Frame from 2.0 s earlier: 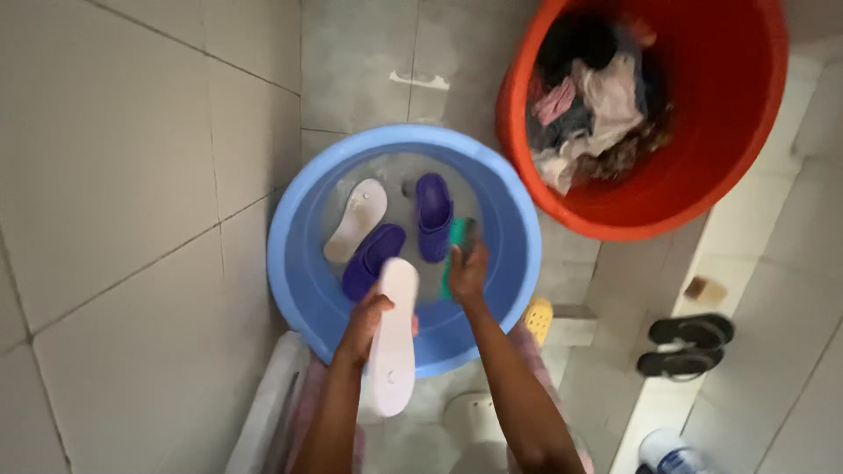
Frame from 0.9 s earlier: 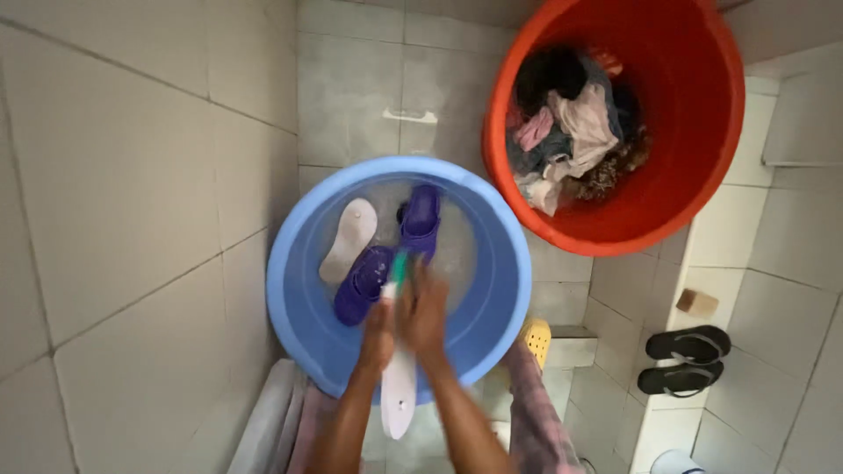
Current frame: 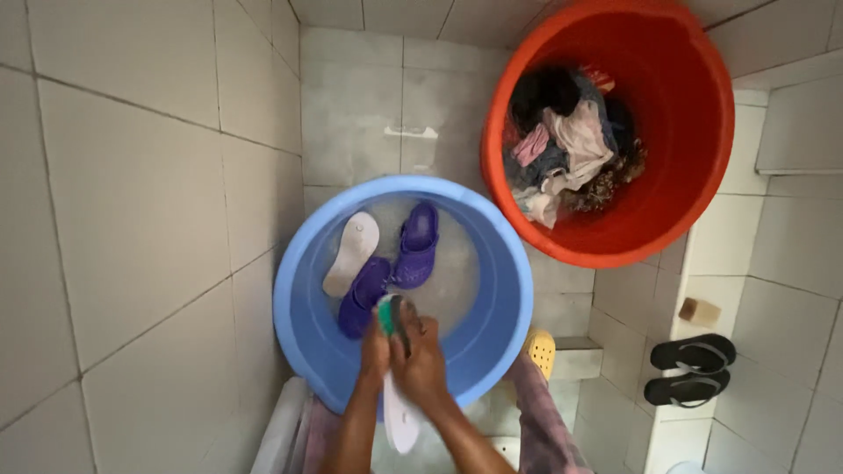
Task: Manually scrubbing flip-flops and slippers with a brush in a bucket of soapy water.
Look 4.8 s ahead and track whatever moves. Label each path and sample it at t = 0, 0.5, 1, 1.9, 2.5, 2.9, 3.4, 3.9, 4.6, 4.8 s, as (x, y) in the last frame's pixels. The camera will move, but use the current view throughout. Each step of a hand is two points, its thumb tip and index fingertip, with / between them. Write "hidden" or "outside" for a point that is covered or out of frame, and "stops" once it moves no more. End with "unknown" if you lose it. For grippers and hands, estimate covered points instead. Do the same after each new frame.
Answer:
white flip-flop: (398, 388) (413, 396) (407, 415) (417, 414) (380, 387) (384, 377) (404, 338) (406, 360) (400, 306) (387, 309)
green scrub brush: (393, 321) (410, 293) (407, 353) (423, 300) (433, 321) (412, 390) (397, 368) (426, 277) (433, 307) (409, 322)
left hand: (384, 313)/(397, 309) (400, 321)/(405, 317) (390, 319)/(397, 321) (397, 339)/(400, 328) (351, 321)/(359, 319) (352, 318)/(361, 330) (408, 299)/(401, 299) (393, 309)/(399, 323) (427, 334)/(393, 303) (401, 328)/(391, 298)
right hand: (394, 329)/(405, 293) (408, 315)/(422, 283) (410, 341)/(418, 308) (419, 324)/(434, 292) (437, 299)/(443, 289) (420, 401)/(423, 361) (400, 379)/(403, 334) (422, 262)/(440, 252) (427, 329)/(423, 308) (400, 338)/(400, 299)

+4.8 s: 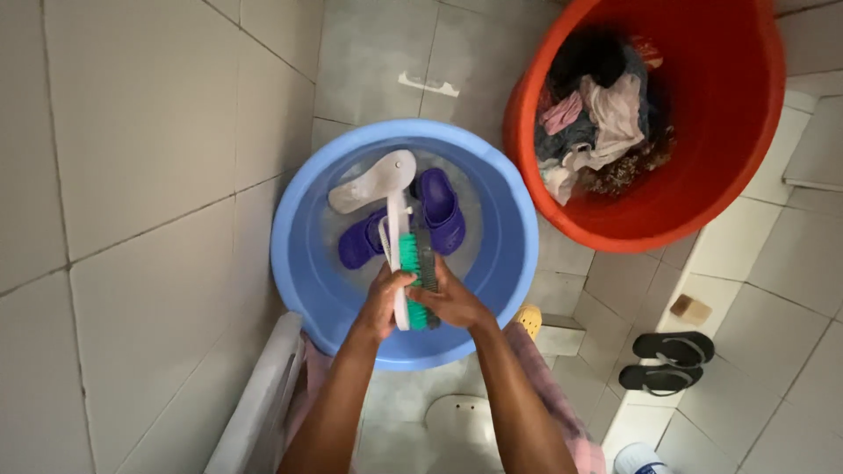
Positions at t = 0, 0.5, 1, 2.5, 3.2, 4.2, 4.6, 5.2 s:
white flip-flop: (398, 261) (387, 248) (379, 237) (343, 264) (381, 265) (409, 287) (386, 296) (391, 273)
green scrub brush: (419, 278) (405, 279) (416, 306) (437, 287) (384, 350) (423, 293) (436, 327) (404, 307)
left hand: (410, 282)/(402, 251) (390, 256)/(393, 270) (404, 257)/(405, 267) (339, 265)/(350, 285) (377, 279)/(382, 278) (393, 267)/(400, 252) (356, 244)/(372, 243) (363, 237)/(384, 242)
right hand: (409, 292)/(413, 253) (394, 300)/(426, 271) (400, 313)/(434, 289) (420, 270)/(417, 260) (382, 345)/(383, 319) (417, 310)/(441, 281) (407, 344)/(447, 300) (394, 312)/(413, 279)

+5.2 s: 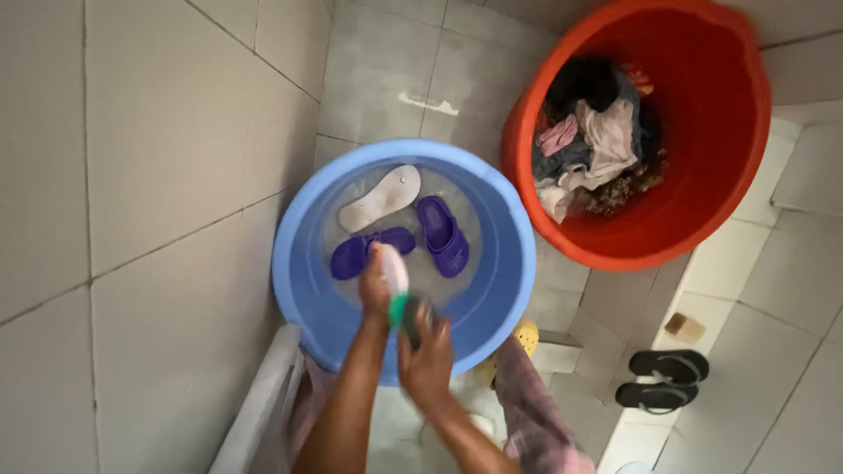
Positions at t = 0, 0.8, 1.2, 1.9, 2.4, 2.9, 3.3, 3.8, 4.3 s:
white flip-flop: (395, 283) (412, 306) (392, 292) (417, 320) (396, 287) (381, 276) (380, 270) (407, 288) (422, 278)
green scrub brush: (410, 317) (404, 232) (439, 270) (446, 277) (420, 298) (413, 318) (412, 338) (419, 221) (398, 286)
left hand: (368, 247)/(389, 252) (393, 261)/(404, 272) (369, 251)/(379, 268) (422, 291)/(415, 296) (400, 279)/(389, 280) (398, 278)/(402, 280) (373, 259)/(387, 271) (401, 255)/(399, 286) (398, 268)/(412, 287)
right hand: (399, 322)/(419, 289) (399, 254)/(414, 210) (429, 294)/(455, 260) (435, 251)/(428, 261) (415, 292)/(419, 270) (401, 333)/(426, 307) (402, 345)/(433, 314) (415, 238)/(436, 218) (403, 303)/(429, 263)

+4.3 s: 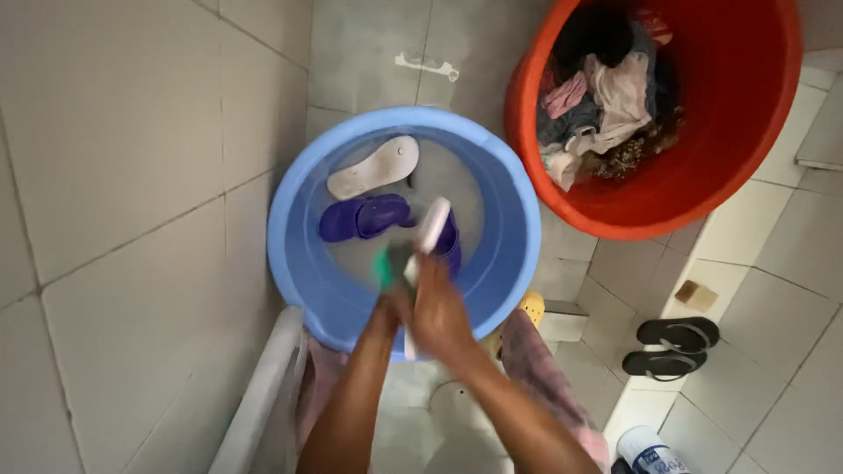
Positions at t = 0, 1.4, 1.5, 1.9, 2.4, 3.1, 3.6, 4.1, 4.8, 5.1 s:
white flip-flop: (421, 257) (384, 259) (386, 257) (406, 290) (395, 301) (406, 304) (399, 306) (402, 310) (394, 312) (397, 318)
green scrub brush: (394, 269) (399, 325) (405, 326) (422, 195) (405, 210) (415, 209) (406, 212) (415, 207) (435, 200) (414, 248)
left hand: (395, 247)/(412, 266) (366, 267)/(389, 265) (367, 259)/(396, 262) (392, 265)/(395, 240) (386, 255)/(392, 245) (394, 256)/(403, 247) (385, 254)/(398, 246) (390, 263)/(400, 258) (383, 258)/(401, 254) (384, 260)/(400, 259)
right hand: (399, 286)/(425, 243) (403, 305)/(401, 291) (415, 304)/(412, 291) (411, 221)/(427, 186) (404, 228)/(413, 196) (402, 225)/(420, 194) (402, 223)/(417, 196) (411, 222)/(431, 195) (426, 185)/(448, 172) (403, 251)/(412, 216)

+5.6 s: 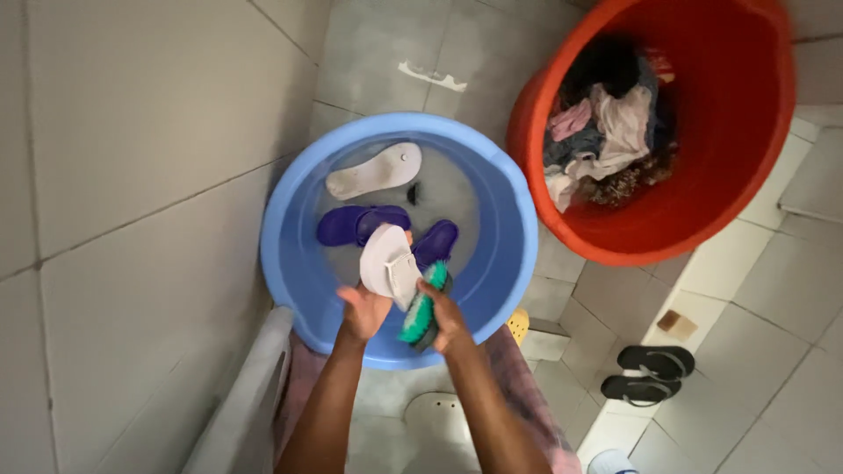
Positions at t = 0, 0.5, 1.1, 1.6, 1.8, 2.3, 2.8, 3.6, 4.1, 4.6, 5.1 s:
white flip-flop: (393, 267) (373, 266) (371, 277) (384, 289) (385, 285) (384, 278) (389, 284) (407, 299) (393, 274) (407, 283) (387, 290)
green scrub brush: (425, 305) (415, 328) (435, 338) (425, 341) (431, 343) (404, 289) (417, 271) (418, 229) (417, 284) (431, 227) (460, 254)
left hand: (346, 288)/(391, 236) (346, 259)/(358, 250) (329, 254)/(364, 235) (360, 249)/(393, 246) (362, 246)/(395, 240) (373, 261)/(395, 254) (369, 249)/(395, 245) (391, 260)/(412, 261) (373, 245)/(393, 257) (395, 252)/(413, 250) (379, 256)/(403, 255)
right hand: (418, 282)/(414, 289) (409, 303)/(410, 306) (414, 322)/(439, 303) (419, 323)/(437, 306) (424, 345)/(451, 307) (405, 319)/(423, 282) (413, 294)/(422, 256) (408, 267)/(424, 237) (409, 296)/(425, 271) (418, 268)/(437, 242) (445, 264)/(466, 236)

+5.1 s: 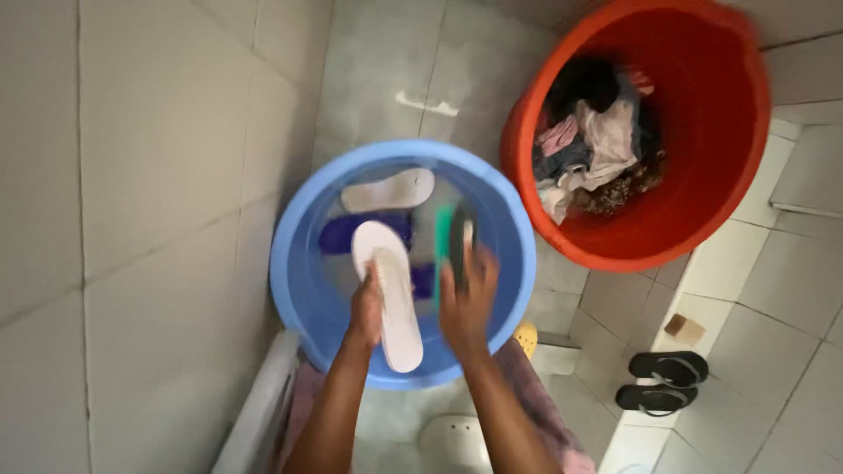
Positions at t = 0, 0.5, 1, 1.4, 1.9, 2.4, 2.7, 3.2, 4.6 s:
white flip-flop: (390, 295) (378, 269) (383, 287) (360, 285) (415, 310) (431, 376) (446, 397) (441, 413) (425, 418)
green scrub brush: (453, 253) (402, 280) (460, 213) (453, 237) (417, 385) (528, 327) (488, 341) (528, 441) (452, 412)
left hand: (380, 262)/(403, 261) (373, 251)/(390, 245) (380, 259)/(386, 258) (352, 252)/(356, 256) (374, 286)/(427, 282) (422, 348)/(431, 327) (408, 354)/(442, 326) (451, 374)/(412, 338) (426, 393)/(407, 325)
right hand: (440, 263)/(458, 236) (399, 290)/(411, 263) (454, 225)/(472, 209) (452, 243)/(450, 233) (422, 419)/(431, 353) (517, 336)/(546, 285) (514, 351)/(522, 300) (561, 445)/(499, 401) outside/(467, 396)

